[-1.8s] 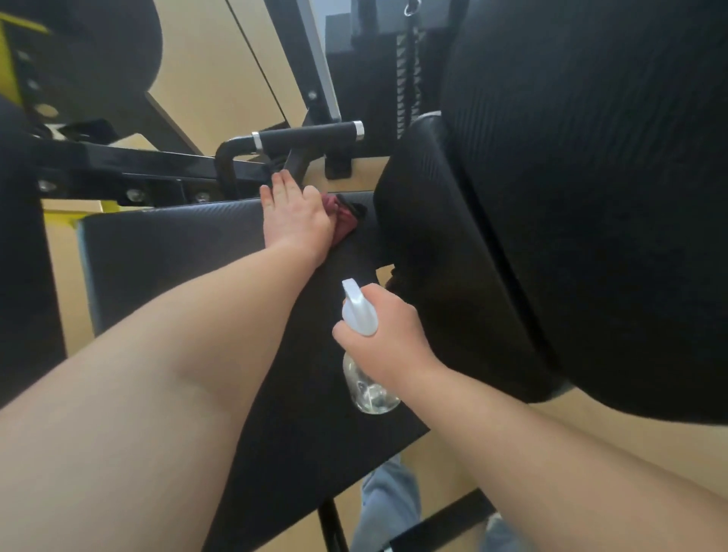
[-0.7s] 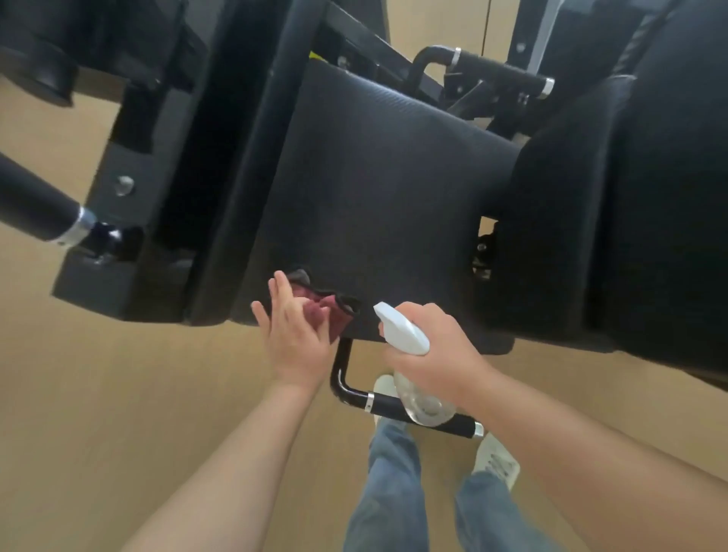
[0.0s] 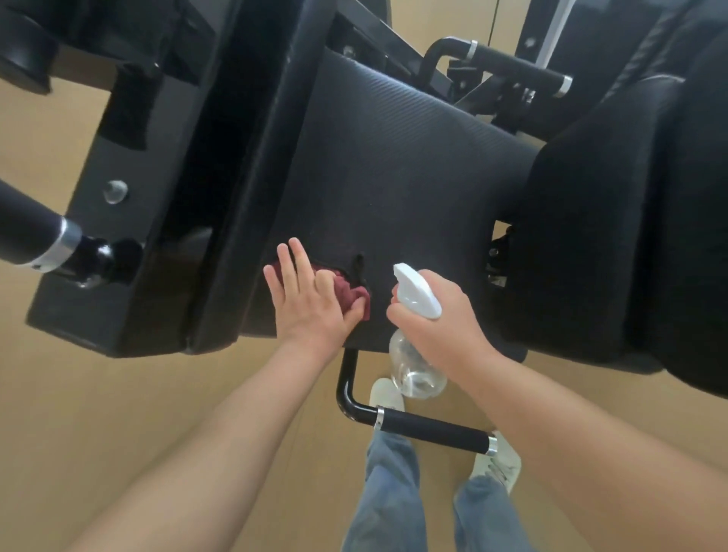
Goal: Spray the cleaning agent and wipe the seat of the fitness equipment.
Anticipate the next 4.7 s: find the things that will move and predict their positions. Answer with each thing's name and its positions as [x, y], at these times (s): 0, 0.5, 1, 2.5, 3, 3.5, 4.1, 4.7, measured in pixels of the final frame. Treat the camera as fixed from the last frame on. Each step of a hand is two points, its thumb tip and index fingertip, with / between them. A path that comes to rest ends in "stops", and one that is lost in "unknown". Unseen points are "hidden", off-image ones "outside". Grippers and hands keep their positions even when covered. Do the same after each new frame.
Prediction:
clear spray bottle with white trigger: [416, 341] [419, 334] [402, 336] [392, 293] [390, 293] [411, 223] [402, 194] [411, 170]
maroon and black cleaning cloth: [339, 289] [367, 315] [358, 254] [351, 243] [322, 294] [335, 221] [337, 140] [351, 92]
left hand: [360, 291]/[327, 293] [392, 321]/[359, 320] [359, 253]/[339, 258] [350, 241]/[335, 239] [337, 302]/[314, 297] [322, 221]/[311, 232] [339, 152]/[322, 154] [366, 111]/[331, 78]
right hand: [390, 305]/[398, 300] [394, 298]/[403, 293] [373, 301]/[383, 290] [355, 270]/[364, 255] [348, 285]/[349, 266] [376, 210]/[378, 200] [370, 172]/[373, 164] [388, 147]/[390, 140]

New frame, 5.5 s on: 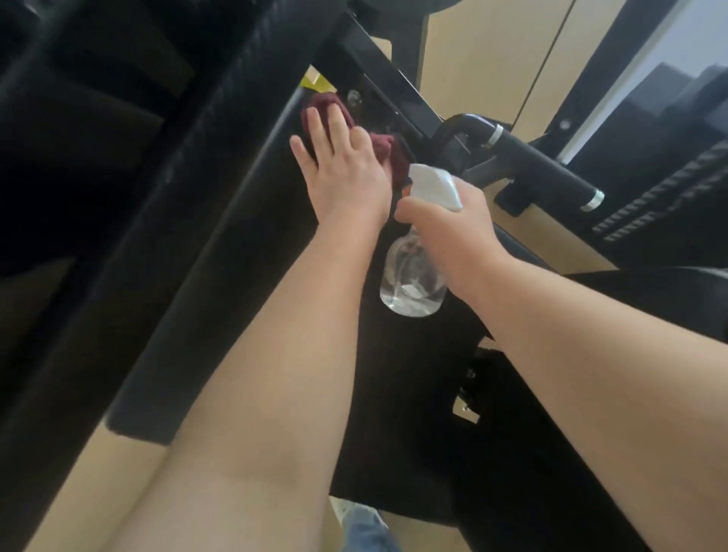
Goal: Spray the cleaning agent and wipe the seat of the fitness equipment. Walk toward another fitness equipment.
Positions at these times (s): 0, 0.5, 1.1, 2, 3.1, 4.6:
clear spray bottle with white trigger: [417, 250] [400, 263] [315, 346] [385, 282] [277, 470] hidden
maroon and black cleaning cloth: [364, 137] [344, 120] [233, 420] [345, 119] [229, 430] hidden
left hand: [379, 155]/[355, 132] [357, 149]/[335, 129] [260, 439]/[240, 452] [348, 117]/[313, 106] [276, 466]/[254, 449] unknown
right hand: [396, 203]/[414, 187] [372, 223]/[378, 218] [270, 320]/[272, 303] [368, 239]/[377, 225] [217, 450]/[218, 422] unknown

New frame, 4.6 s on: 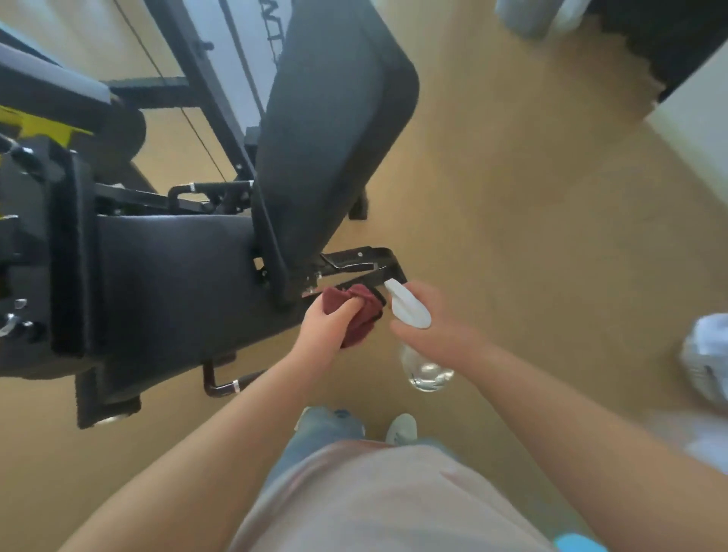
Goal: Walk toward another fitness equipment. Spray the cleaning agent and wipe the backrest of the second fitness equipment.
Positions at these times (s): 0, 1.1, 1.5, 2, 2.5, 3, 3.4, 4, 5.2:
clear spray bottle with white trigger: [420, 344] outside outside hidden hidden hidden hidden hidden hidden
maroon and black cleaning cloth: [355, 312] outside outside outside hidden hidden hidden hidden hidden
left hand: [364, 298]/[356, 293] outside outside outside unknown
right hand: [393, 321]/[396, 312] outside outside unknown

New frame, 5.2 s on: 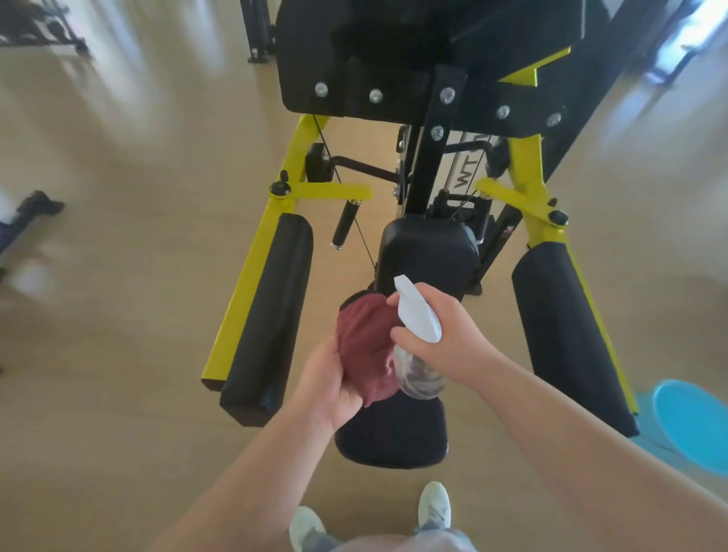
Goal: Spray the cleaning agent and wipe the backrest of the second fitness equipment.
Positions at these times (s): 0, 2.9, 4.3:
clear spray bottle with white trigger: [419, 347] [522, 323] [500, 284]
maroon and black cleaning cloth: [367, 345] [406, 246] [432, 251]
left hand: [378, 322]/[381, 322] [410, 252]/[387, 242] [447, 239]/[443, 220]
right hand: [391, 330]/[391, 306] [501, 292]/[503, 283] [487, 262]/[488, 252]

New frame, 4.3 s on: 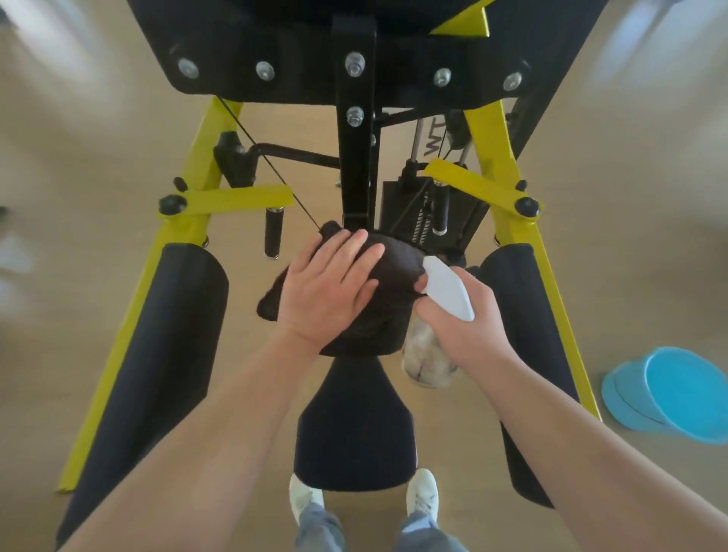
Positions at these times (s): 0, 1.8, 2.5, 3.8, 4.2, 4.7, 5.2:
clear spray bottle with white trigger: [435, 330] [415, 373] [440, 431] [445, 432] [457, 426] [442, 456] [455, 449]
maroon and black cleaning cloth: [353, 285] [327, 274] [347, 273] [384, 334] [405, 286] [390, 342] [406, 327]
left hand: [369, 269]/[366, 241] [357, 320]/[357, 325] [361, 303]/[329, 267] [370, 356]/[404, 325] [407, 307]/[410, 263] [374, 358]/[387, 336] [361, 338]/[405, 301]
right hand: [418, 299]/[419, 286] [405, 337]/[413, 331] [423, 399]/[427, 386] [436, 400]/[443, 388] [452, 394]/[459, 382] [434, 424]/[440, 413] [445, 413]/[451, 404]

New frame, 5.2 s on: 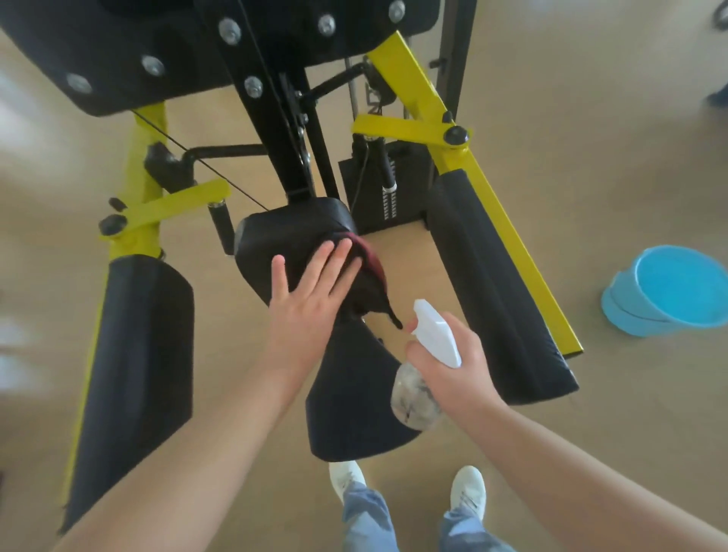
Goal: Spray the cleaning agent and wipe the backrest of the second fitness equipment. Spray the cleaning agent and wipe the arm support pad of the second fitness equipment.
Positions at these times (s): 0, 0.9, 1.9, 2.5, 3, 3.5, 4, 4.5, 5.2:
clear spray bottle with white trigger: [423, 373] [379, 370] [377, 406] [269, 399] [196, 441] [262, 418] [255, 443] [274, 452] [271, 371]
maroon and black cleaning cloth: [358, 277] [324, 323] [294, 361] [225, 370] [169, 412] [217, 434] [188, 471] [223, 516] [231, 449]
left hand: [319, 299]/[348, 251] [295, 313]/[318, 304] [264, 374]/[290, 348] [216, 375]/[241, 355] [161, 392]/[198, 379] [219, 409]/[242, 390] [156, 483]/[178, 440] [195, 515]/[208, 508] [192, 458]/[207, 440]
right hand: [408, 344]/[411, 333] [360, 342]/[373, 326] [346, 394]/[354, 368] [211, 377]/[231, 370] [170, 427]/[147, 412] [223, 447]/[198, 430] [247, 488]/[202, 471] [252, 494]/[237, 482] [236, 395]/[218, 369]

